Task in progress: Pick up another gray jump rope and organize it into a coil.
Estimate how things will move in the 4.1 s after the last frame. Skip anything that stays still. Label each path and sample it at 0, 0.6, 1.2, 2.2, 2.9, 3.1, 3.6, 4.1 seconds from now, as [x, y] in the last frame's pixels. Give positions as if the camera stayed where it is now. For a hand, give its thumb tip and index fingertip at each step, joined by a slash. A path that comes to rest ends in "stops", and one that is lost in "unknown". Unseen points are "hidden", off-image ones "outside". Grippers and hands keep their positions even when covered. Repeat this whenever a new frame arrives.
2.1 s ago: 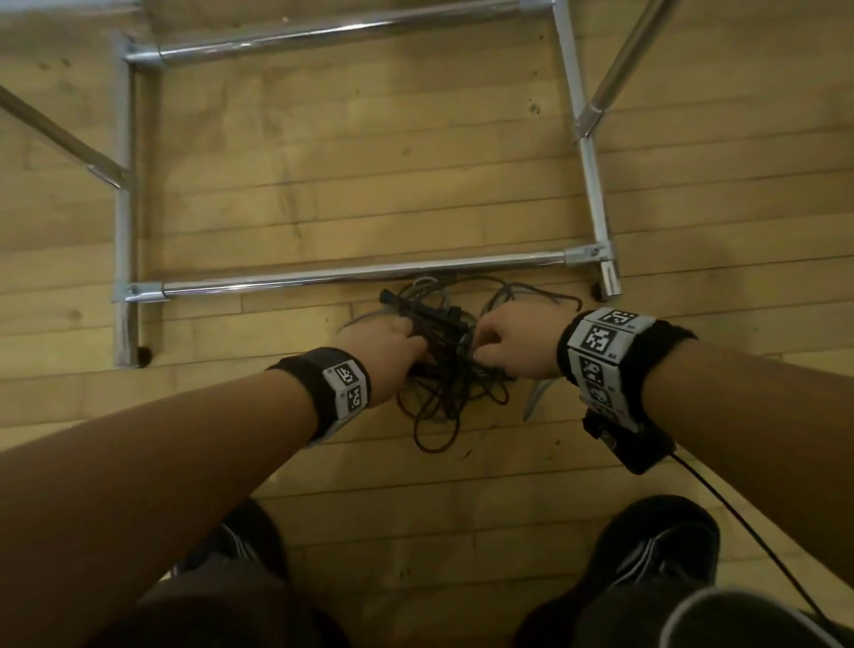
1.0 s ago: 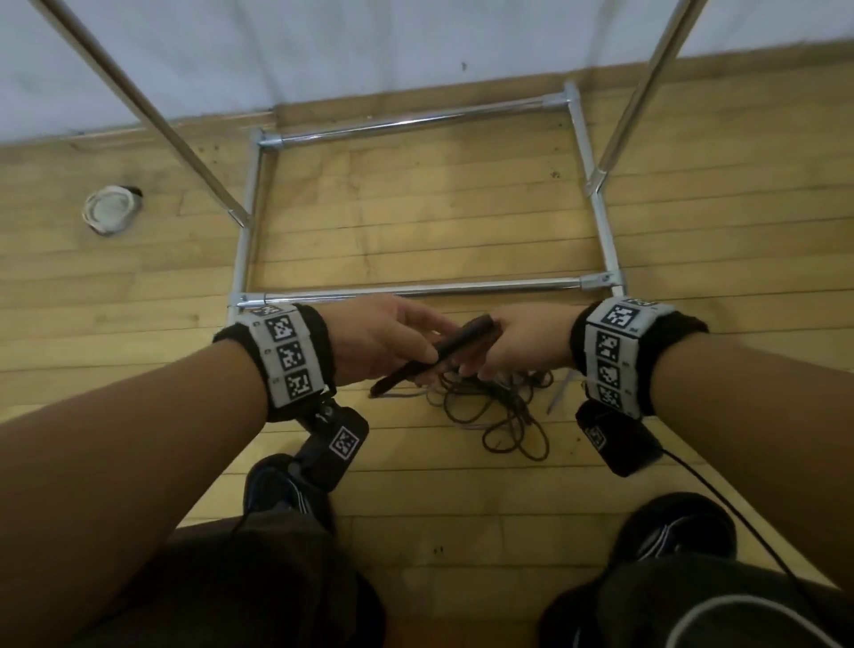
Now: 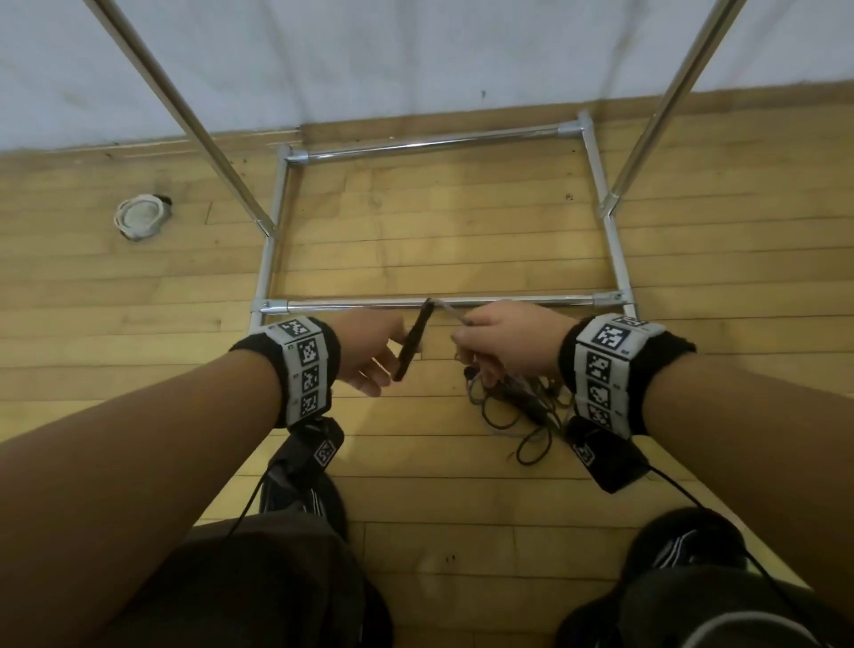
gray jump rope with black handles: [424, 321] [421, 254] outside outside outside outside outside outside
left hand: [405, 337]/[414, 352] [483, 178]/[471, 192] outside outside outside outside outside outside
right hand: [451, 330]/[464, 360] [540, 175]/[555, 182] unknown

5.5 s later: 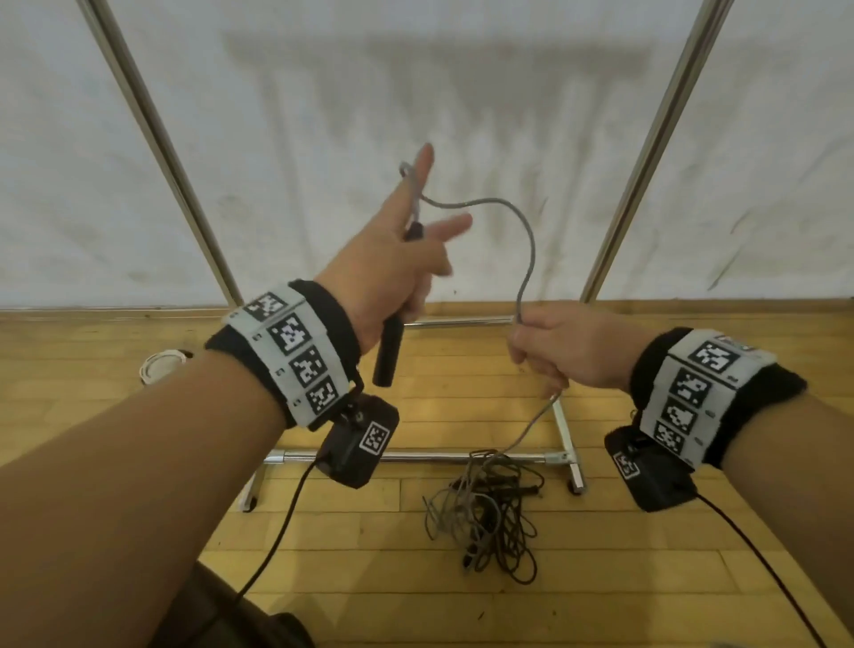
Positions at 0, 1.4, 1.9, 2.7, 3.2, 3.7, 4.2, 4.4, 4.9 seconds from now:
gray jump rope with black handles: [514, 220] [508, 375] [453, 299] [478, 370] [456, 279] [491, 376] [481, 385] [470, 361] [494, 329]
left hand: [448, 270]/[437, 152] [496, 299]/[500, 308] [398, 204]/[401, 227] [497, 256]/[489, 292] [345, 182]/[358, 212] [436, 255]/[450, 238] [469, 247]/[475, 264] [429, 214]/[438, 230] [420, 233]/[429, 251]
right hand: [507, 331]/[516, 362] [510, 291]/[522, 333] [554, 326]/[558, 355] [530, 285]/[524, 315] [571, 373]/[580, 399] [541, 267]/[532, 298] [523, 295]/[518, 321] [537, 319]/[534, 343] [537, 364]/[540, 367]

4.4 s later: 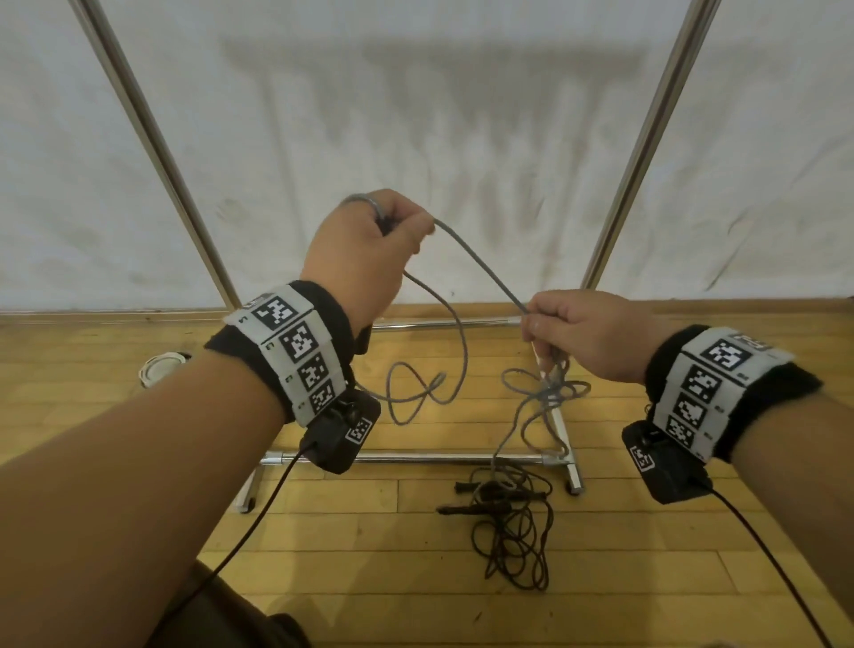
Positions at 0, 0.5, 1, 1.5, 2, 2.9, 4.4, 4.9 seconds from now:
gray jump rope with black handles: [462, 361] [486, 329] [448, 348] [439, 395] [396, 311] [454, 361] [469, 364] [409, 343]
left hand: [419, 215]/[428, 231] [411, 234]/[420, 252] [382, 190]/[396, 207] [448, 244]/[457, 259] [348, 180]/[362, 181] [450, 234]/[445, 248] [427, 211]/[426, 228] [339, 173]/[343, 185]
right hand: [528, 319]/[526, 343] [530, 364]/[533, 366] [515, 386]/[520, 393] [464, 339]/[466, 330] [523, 406]/[531, 421] [514, 303]/[523, 336] [516, 289]/[517, 327] [554, 375]/[565, 405]

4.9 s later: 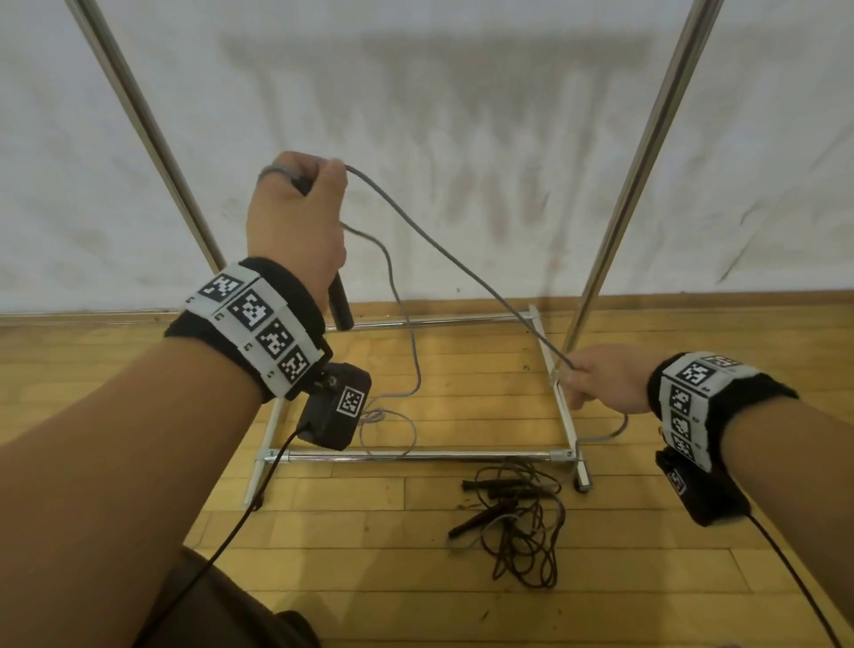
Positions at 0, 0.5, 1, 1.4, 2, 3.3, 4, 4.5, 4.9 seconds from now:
gray jump rope with black handles: [411, 341] [531, 405] [482, 369] [410, 345] [448, 376] [458, 366] [422, 410] [424, 393] [438, 403]
left hand: [337, 169]/[342, 181] [479, 309]/[504, 287] [471, 237]/[462, 258] [344, 143]/[346, 171] [476, 304]/[480, 314] [471, 278]/[472, 301] [473, 339]/[453, 343] [468, 367]/[469, 366] [485, 396]/[499, 400]
right hand: [560, 371]/[571, 402] [494, 323]/[514, 352] [516, 307]/[532, 337] [554, 358]/[567, 382] [484, 305]/[507, 341] [516, 308]/[525, 347] [517, 339]/[520, 356] [460, 317]/[480, 336] [463, 320]/[448, 358]

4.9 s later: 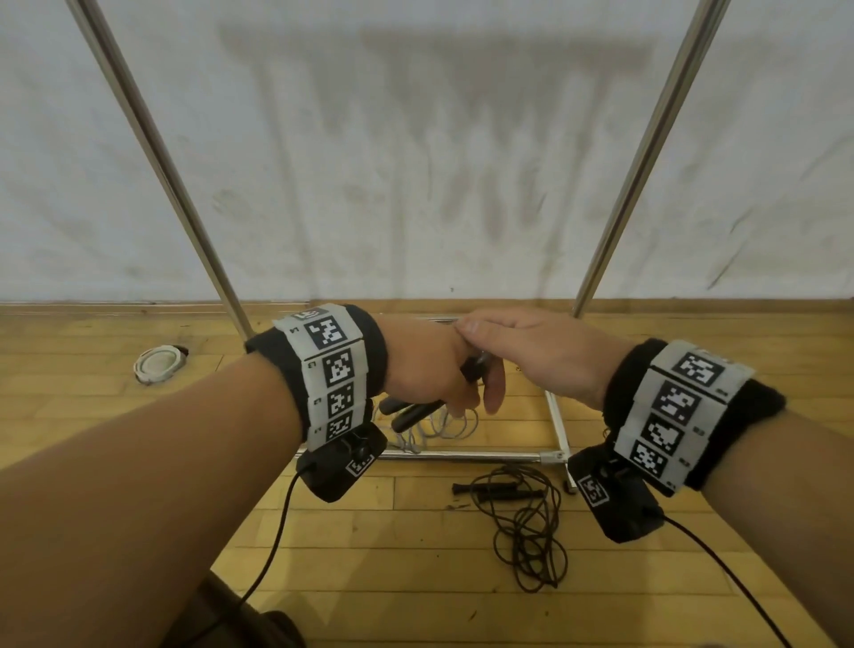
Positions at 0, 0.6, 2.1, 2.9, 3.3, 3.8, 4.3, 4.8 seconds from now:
gray jump rope with black handles: [434, 404] [425, 402] [472, 320] [456, 290] [449, 273] [464, 322] [488, 350] [508, 351]
left hand: [481, 397]/[496, 402] [461, 393]/[478, 408] [461, 223]/[485, 231] [418, 241]/[442, 197] [404, 215]/[420, 191] [466, 347]/[438, 323] [468, 379]/[476, 360] [489, 383]/[489, 365]
right hand: [462, 320]/[446, 358] [463, 296]/[458, 392] [518, 339]/[473, 298] [468, 273]/[453, 297] [480, 250]/[466, 292] [477, 292]/[496, 323] [501, 307]/[511, 327] [522, 289]/[531, 321]

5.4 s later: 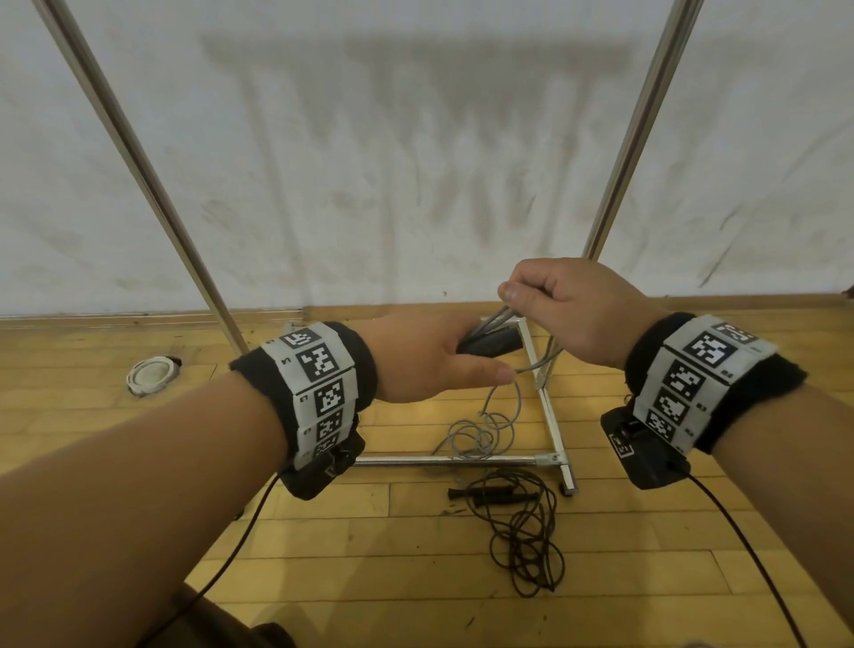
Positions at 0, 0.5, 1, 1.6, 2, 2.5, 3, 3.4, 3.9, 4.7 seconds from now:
gray jump rope with black handles: [494, 342] [490, 312] [473, 333] [508, 394] [532, 390] [470, 262] [452, 319] [521, 395] [509, 299] [489, 406]
left hand: [517, 367]/[477, 363] [492, 343]/[478, 335] [439, 343]/[444, 341] [471, 399]/[479, 388] [503, 397]/[508, 391] [454, 279]/[456, 283] [416, 328]/[425, 319] [497, 394]/[500, 394] [502, 329]/[480, 335] [460, 408]/[466, 394]
right hand: [502, 284]/[514, 312] [504, 281]/[519, 323] [489, 321]/[497, 337] [488, 336]/[485, 344] [508, 314]/[506, 316] [482, 312]/[483, 357] [472, 333]/[491, 355] [511, 328]/[511, 343] [502, 314]/[517, 361] [476, 396]/[485, 366]

